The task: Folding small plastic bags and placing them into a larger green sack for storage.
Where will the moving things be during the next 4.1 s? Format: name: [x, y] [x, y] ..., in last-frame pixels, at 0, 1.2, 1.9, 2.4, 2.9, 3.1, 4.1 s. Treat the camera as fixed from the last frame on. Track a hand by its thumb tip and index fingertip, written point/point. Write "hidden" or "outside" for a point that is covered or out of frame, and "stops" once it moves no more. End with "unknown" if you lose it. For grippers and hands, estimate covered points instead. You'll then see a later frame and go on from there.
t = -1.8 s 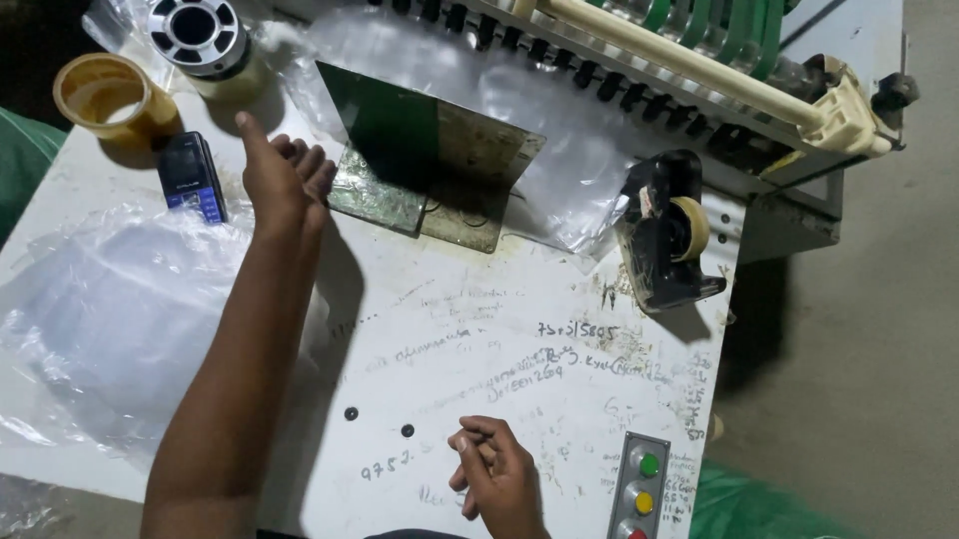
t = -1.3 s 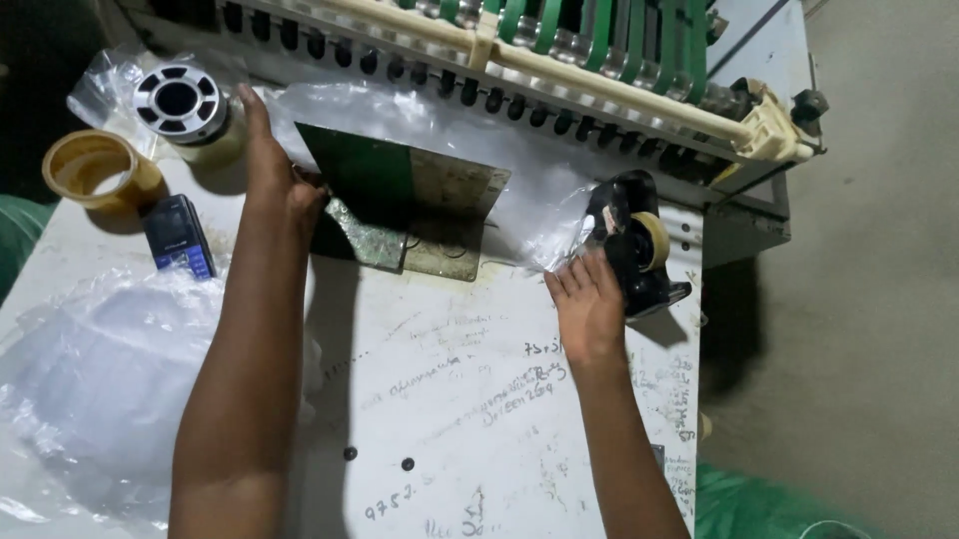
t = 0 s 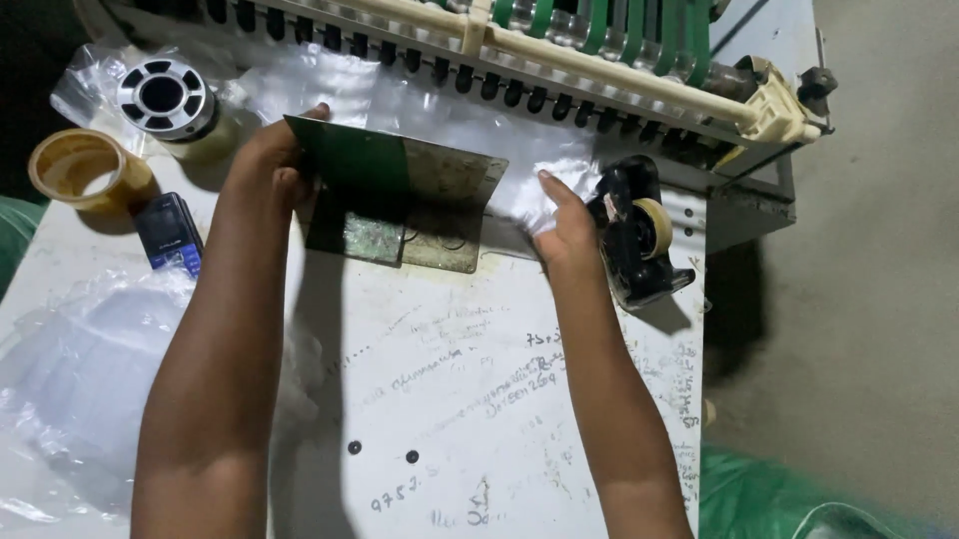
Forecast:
small stack of clear plastic bags: [536, 180] outside [512, 516] [551, 473] [530, 489] [523, 490] [499, 538]
small stack of clear plastic bags: [318, 90] [422, 377] stops
single clear plastic wrapper bag: hidden hidden hidden hidden [288, 442] [301, 472] [446, 485]
left hand: [273, 62]/[256, 91] outside outside/[500, 529] outside/[419, 532] [312, 451]/[266, 456] [298, 456]/[291, 469] [480, 495]/[475, 488]
right hand: [544, 179]/[544, 181] outside outside/[539, 483] [550, 497]/[561, 442] [530, 495]/[551, 448] [520, 495]/[533, 458] [502, 499]/[509, 445]

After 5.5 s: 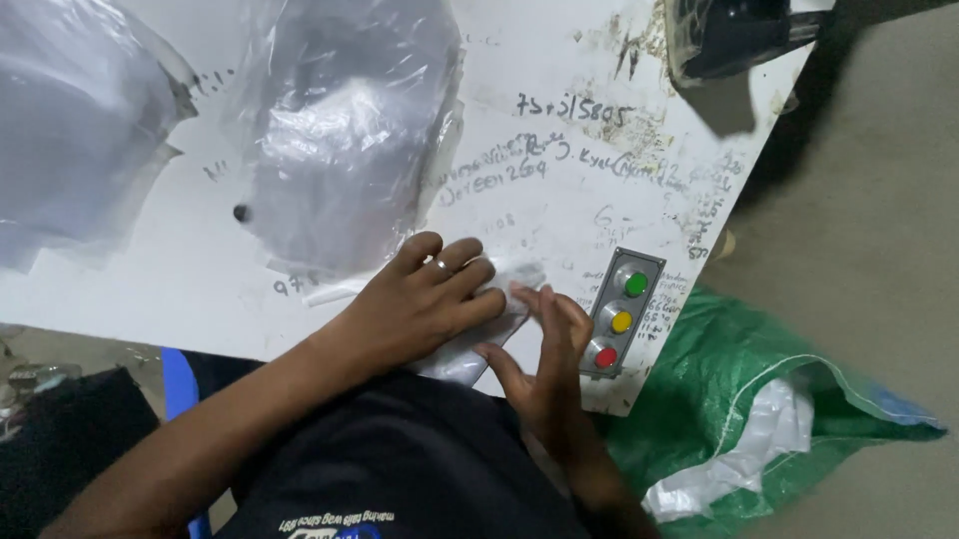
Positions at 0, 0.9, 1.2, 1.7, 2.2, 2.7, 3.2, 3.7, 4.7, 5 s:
small stack of clear plastic bags: [479, 322] [458, 344] [478, 275] [488, 242] [495, 233] [677, 281] [614, 219] stops
small stack of clear plastic bags: [352, 135] [352, 135] [352, 135] [352, 135] [352, 135] [352, 135] [381, 165] [404, 366] [485, 273] [465, 290]
left hand: [482, 286]/[481, 293] [448, 327]/[440, 316] [471, 338]/[455, 336] [509, 297]/[497, 312] [537, 310]/[527, 305] [419, 259]/[413, 245] [378, 131]/[322, 141] [366, 431]/[337, 437] [82, 189]/[56, 191] outside/[46, 186]
right hand: [480, 345]/[537, 293] [480, 323]/[490, 310] [754, 120]/[787, 117] [775, 69]/[775, 103] [552, 293]/[545, 314] [639, 297]/[688, 302] [436, 275]/[473, 214] [474, 391]/[461, 347] [450, 301]/[492, 238] [442, 314]/[488, 243]

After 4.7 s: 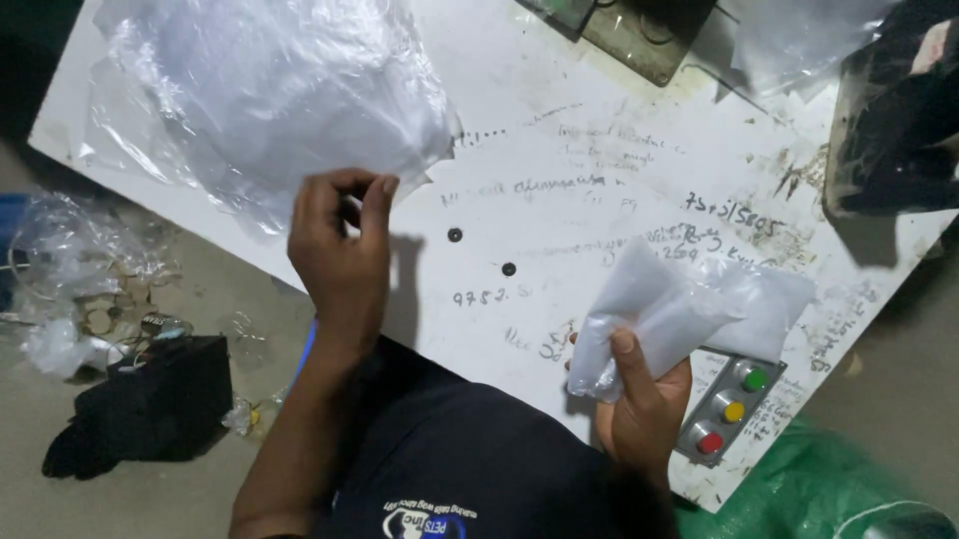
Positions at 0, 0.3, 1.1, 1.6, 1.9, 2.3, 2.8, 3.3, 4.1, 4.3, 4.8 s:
small stack of clear plastic bags: [641, 322] [626, 330] [618, 342] [606, 338] [600, 297] [618, 284] [644, 287] [599, 285] [529, 311] [539, 349] [535, 357]
single clear plastic wrapper bag: hidden [382, 174] [417, 204] [532, 279] [578, 271] [593, 267] hidden hidden hidden hidden hidden
left hand: [395, 189]/[377, 186] [347, 159]/[348, 181] [411, 204]/[405, 203] [527, 276]/[528, 280] [597, 310]/[592, 300] [626, 334]/[616, 325] [605, 320]/[636, 278] [571, 282]/[583, 252] [516, 286]/[514, 282] [530, 323]/[534, 288] [529, 321]/[517, 306]
right hand: [620, 335]/[649, 295] [614, 343]/[652, 298] [598, 347]/[627, 314] [578, 346]/[600, 314] [588, 333]/[608, 293] [594, 357]/[587, 350] [626, 314]/[636, 288] [538, 372]/[561, 324] [520, 368]/[516, 338] [541, 339]/[561, 302] [550, 328]/[556, 322]

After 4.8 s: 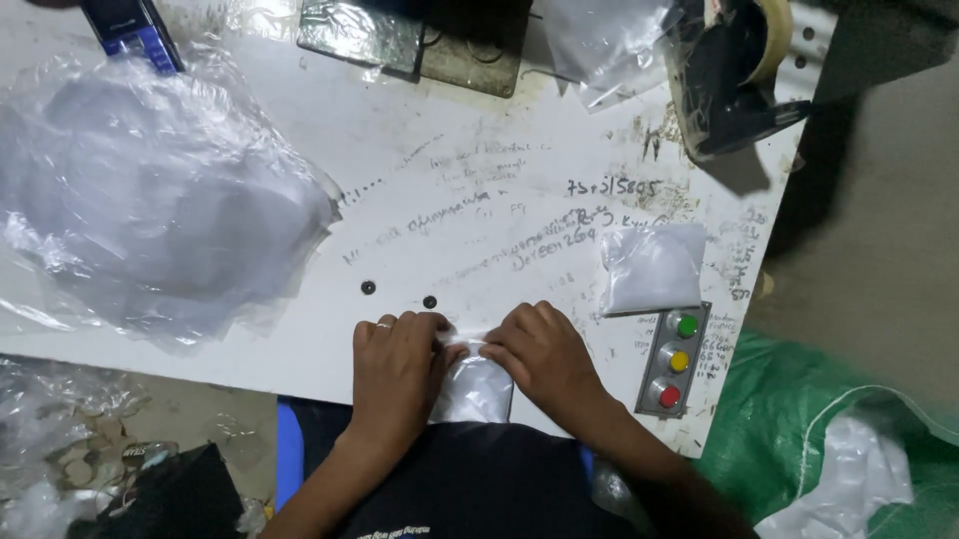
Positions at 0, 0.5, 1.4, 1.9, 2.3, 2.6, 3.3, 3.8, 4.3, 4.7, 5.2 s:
small stack of clear plastic bags: [653, 266] [653, 266] [653, 266] [653, 266] [653, 266] [653, 266] [816, 331] hidden hidden hidden hidden
small stack of clear plastic bags: [472, 380] [482, 362] [487, 305] [517, 338] [498, 319] [535, 357] [812, 341] hidden hidden hidden hidden
left hand: [462, 347]/[446, 338] [458, 377]/[448, 382] [521, 357]/[517, 356] [494, 322]/[480, 324] [492, 328]/[481, 304] [488, 348]/[478, 319] [484, 338]/[478, 315] [497, 333]/[491, 311] [505, 343]/[502, 319] [506, 351]/[504, 326] [499, 209]/[506, 166]
right hand: [481, 348]/[487, 339] [589, 274]/[600, 255] [685, 257]/[682, 287] [523, 327]/[554, 292] [498, 307]/[515, 262] [536, 355]/[545, 311] [800, 336]/[849, 361] [770, 430]/[808, 429] [829, 477]/[770, 475] unknown

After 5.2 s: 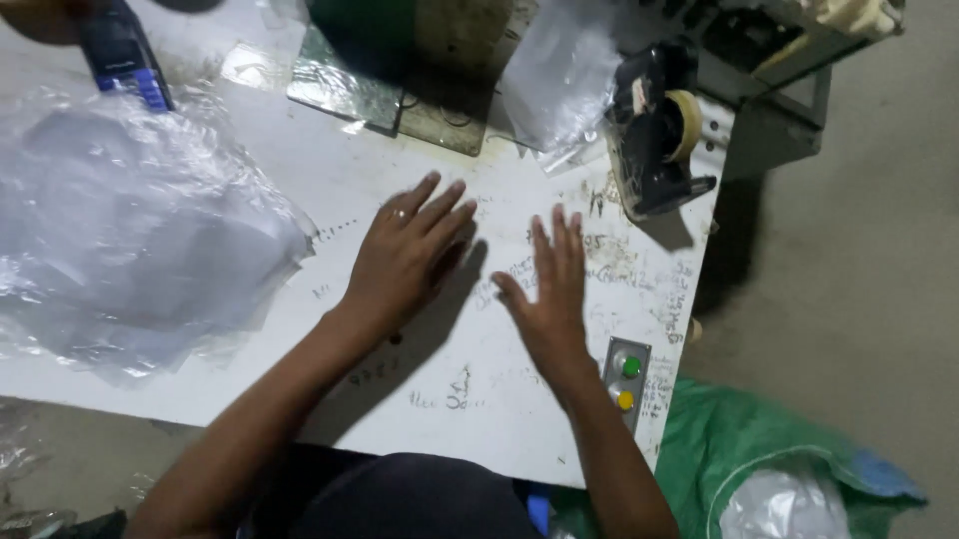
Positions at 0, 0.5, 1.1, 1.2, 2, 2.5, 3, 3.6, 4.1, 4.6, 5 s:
small stack of clear plastic bags: [557, 78] [557, 78] [557, 78] [557, 78] [557, 78] [557, 78] [557, 78] [549, 52] [582, 208] [626, 317] [471, 449]
small stack of clear plastic bags: hidden hidden hidden hidden hidden hidden hidden outside outside [446, 277] [441, 278]
left hand: [464, 248]/[472, 211] [453, 206]/[440, 163] [450, 206]/[439, 165] [450, 208]/[439, 165] [451, 208]/[440, 165] [451, 209]/[441, 166] [373, 143]/[384, 140] outside outside [445, 251]/[396, 202] [436, 481]/[405, 491]
right hand: [494, 279]/[536, 223] [448, 249]/[473, 201] [447, 248]/[472, 202] [448, 248]/[473, 202] [449, 249]/[473, 204] [449, 249]/[473, 204] [542, 209]/[584, 183] [573, 22]/[577, 39] [595, 238]/[631, 246] [627, 368]/[666, 328] [512, 443]/[505, 407]

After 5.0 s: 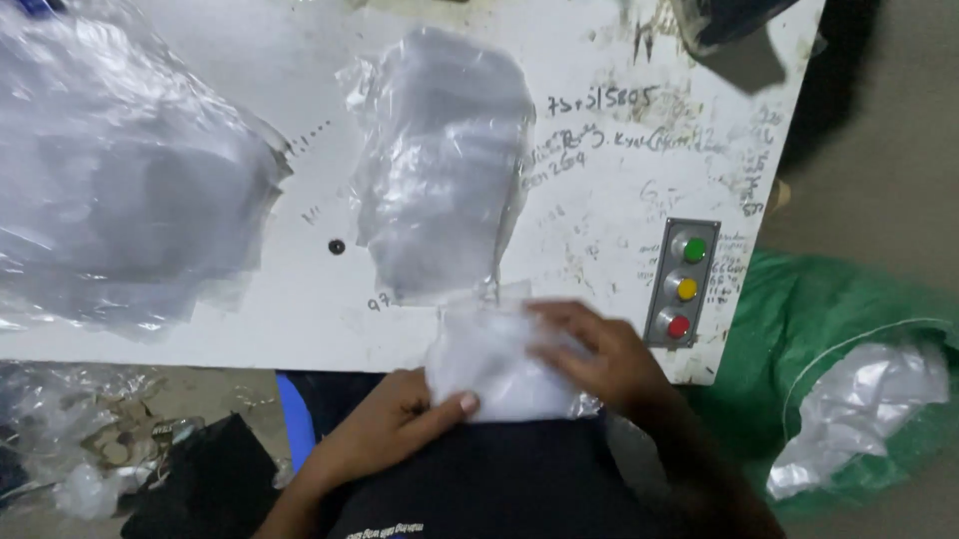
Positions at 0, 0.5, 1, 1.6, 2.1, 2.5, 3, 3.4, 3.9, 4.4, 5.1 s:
small stack of clear plastic bags: [502, 359] [498, 309] [546, 296] [532, 297] [532, 305] [531, 314] [523, 357] [461, 374] [492, 317] [565, 249] [622, 254]
single clear plastic wrapper bag: hidden hidden hidden [254, 219] [275, 235] [277, 253] [315, 326] [433, 381] [482, 291] [561, 230] hidden
left hand: [466, 396]/[434, 408] [467, 356]/[453, 319] [251, 233]/[250, 247] [235, 219]/[225, 227] [205, 223]/[229, 235] [227, 226]/[241, 233] [277, 277]/[283, 274] [425, 323]/[421, 337] [489, 297]/[486, 309] [575, 264]/[554, 270] [605, 281]/[628, 231]
right hand: [545, 352]/[535, 312] [505, 343]/[517, 304] [518, 312]/[529, 273] [515, 305]/[537, 259] [514, 312]/[540, 266] [514, 321]/[538, 273] [505, 365]/[535, 304] [444, 385]/[458, 344] [514, 356]/[484, 306] [641, 320]/[618, 261] [626, 270]/[636, 244]

